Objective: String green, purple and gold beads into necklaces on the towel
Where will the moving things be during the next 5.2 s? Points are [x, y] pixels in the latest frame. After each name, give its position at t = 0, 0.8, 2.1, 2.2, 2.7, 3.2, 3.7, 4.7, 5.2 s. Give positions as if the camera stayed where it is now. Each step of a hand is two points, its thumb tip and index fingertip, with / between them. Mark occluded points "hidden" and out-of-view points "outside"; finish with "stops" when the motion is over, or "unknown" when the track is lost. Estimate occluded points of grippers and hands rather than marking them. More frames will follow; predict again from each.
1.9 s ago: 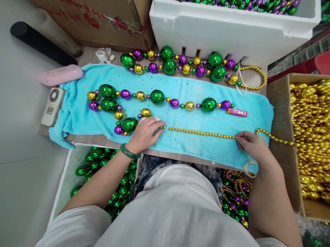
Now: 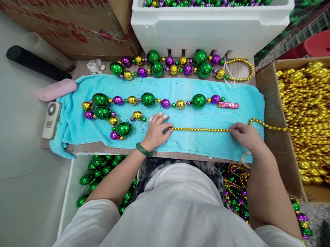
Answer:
left hand: [172, 130]/[172, 128] [152, 126]/[153, 121] [169, 130]/[170, 129] [170, 130]/[171, 127] [178, 130]/[179, 129] [188, 134]/[190, 128] [149, 130]/[155, 125] [156, 130]/[159, 127] [162, 130]/[163, 128]

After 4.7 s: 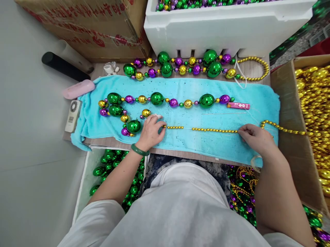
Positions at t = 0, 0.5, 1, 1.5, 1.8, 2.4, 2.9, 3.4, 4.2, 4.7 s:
left hand: [164, 128]/[166, 125] [169, 129]/[171, 127] [167, 128]/[169, 127] [176, 130]/[177, 126] [174, 129]/[175, 126] [181, 130]/[183, 128] [191, 132]/[190, 127] [197, 132]/[198, 127] [203, 130]/[204, 128] [209, 130]/[209, 129]

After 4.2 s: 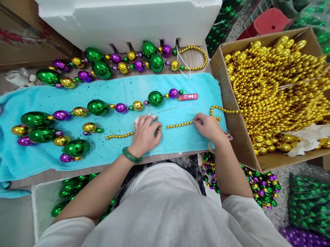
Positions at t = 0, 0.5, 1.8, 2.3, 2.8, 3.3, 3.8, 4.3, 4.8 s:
short gold bead strand: [159, 128] [162, 127] [149, 130] [154, 129] [147, 131] [155, 129] [156, 128] [147, 132] [152, 132]
left hand: [160, 129]/[162, 127] [165, 128]/[166, 127] [180, 128]/[180, 123] [190, 127]/[189, 122] [181, 124]/[183, 126] [168, 115]/[167, 116] [166, 111]/[165, 113] [190, 114]/[194, 109] [180, 106]/[179, 111]
right hand: [196, 122]/[193, 123] [196, 122]/[193, 123] [196, 121]/[193, 122] [196, 121]/[192, 121] [183, 124]/[178, 122] [212, 118]/[208, 115] [210, 118]/[206, 118] [212, 119]/[210, 121] [232, 100]/[232, 99]

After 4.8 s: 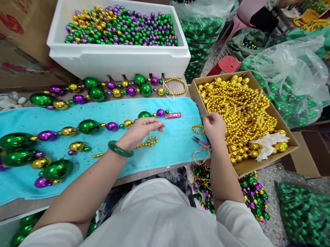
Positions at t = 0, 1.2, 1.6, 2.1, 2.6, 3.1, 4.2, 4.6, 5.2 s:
short gold bead strand: [140, 145] [158, 145] [158, 144] [125, 154] [131, 150] [132, 150] [128, 153] [146, 148] [119, 153]
pink thread snips with loop: [203, 144] [203, 144] [198, 141] [185, 146] [185, 144] [179, 148] [181, 141] [189, 136] [177, 141]
left hand: [164, 123]/[164, 127] [175, 134]/[172, 136] [170, 133]/[168, 134] [172, 136]/[171, 140] [170, 136]/[169, 140] [170, 138]/[172, 141] [170, 132]/[169, 133] [159, 125]/[160, 126] [160, 131]/[164, 134]
right hand: [205, 117]/[205, 117] [202, 121]/[202, 118] [202, 143]/[201, 143] [181, 149]/[178, 145] [184, 139]/[177, 145] [177, 140]/[173, 145] [173, 142]/[174, 143] [181, 136]/[181, 134] [178, 136]/[179, 134]

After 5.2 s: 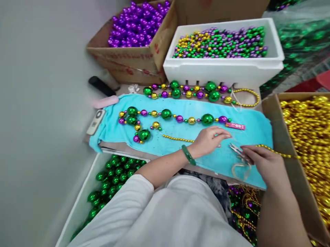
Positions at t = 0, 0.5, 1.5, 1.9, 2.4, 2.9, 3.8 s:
short gold bead strand: [188, 141] [188, 140] [190, 142] [192, 142] stops
pink thread snips with loop: [241, 154] [243, 164] [243, 154] [250, 160] [232, 155] [244, 156] [254, 168]
left hand: [233, 137]/[235, 140] [228, 134]/[227, 137] [230, 136]/[225, 138] [230, 133]/[225, 134] [231, 135]/[226, 136] [229, 135]/[225, 137] [238, 135]/[239, 133]
right hand: [244, 149]/[243, 147] [228, 143]/[226, 134] [248, 161]/[244, 156] [246, 161]/[238, 157] [235, 146]/[225, 149] [247, 148]/[235, 149] [237, 140]/[235, 141]

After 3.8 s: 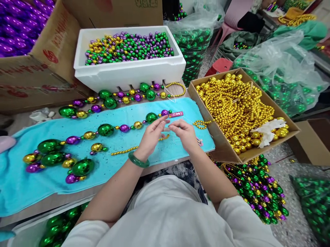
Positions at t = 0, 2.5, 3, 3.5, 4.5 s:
large green, purple and gold bead strand: [106, 130] hidden hidden [123, 129] [129, 124]
short gold bead strand: [135, 148] hidden hidden outside [119, 147]

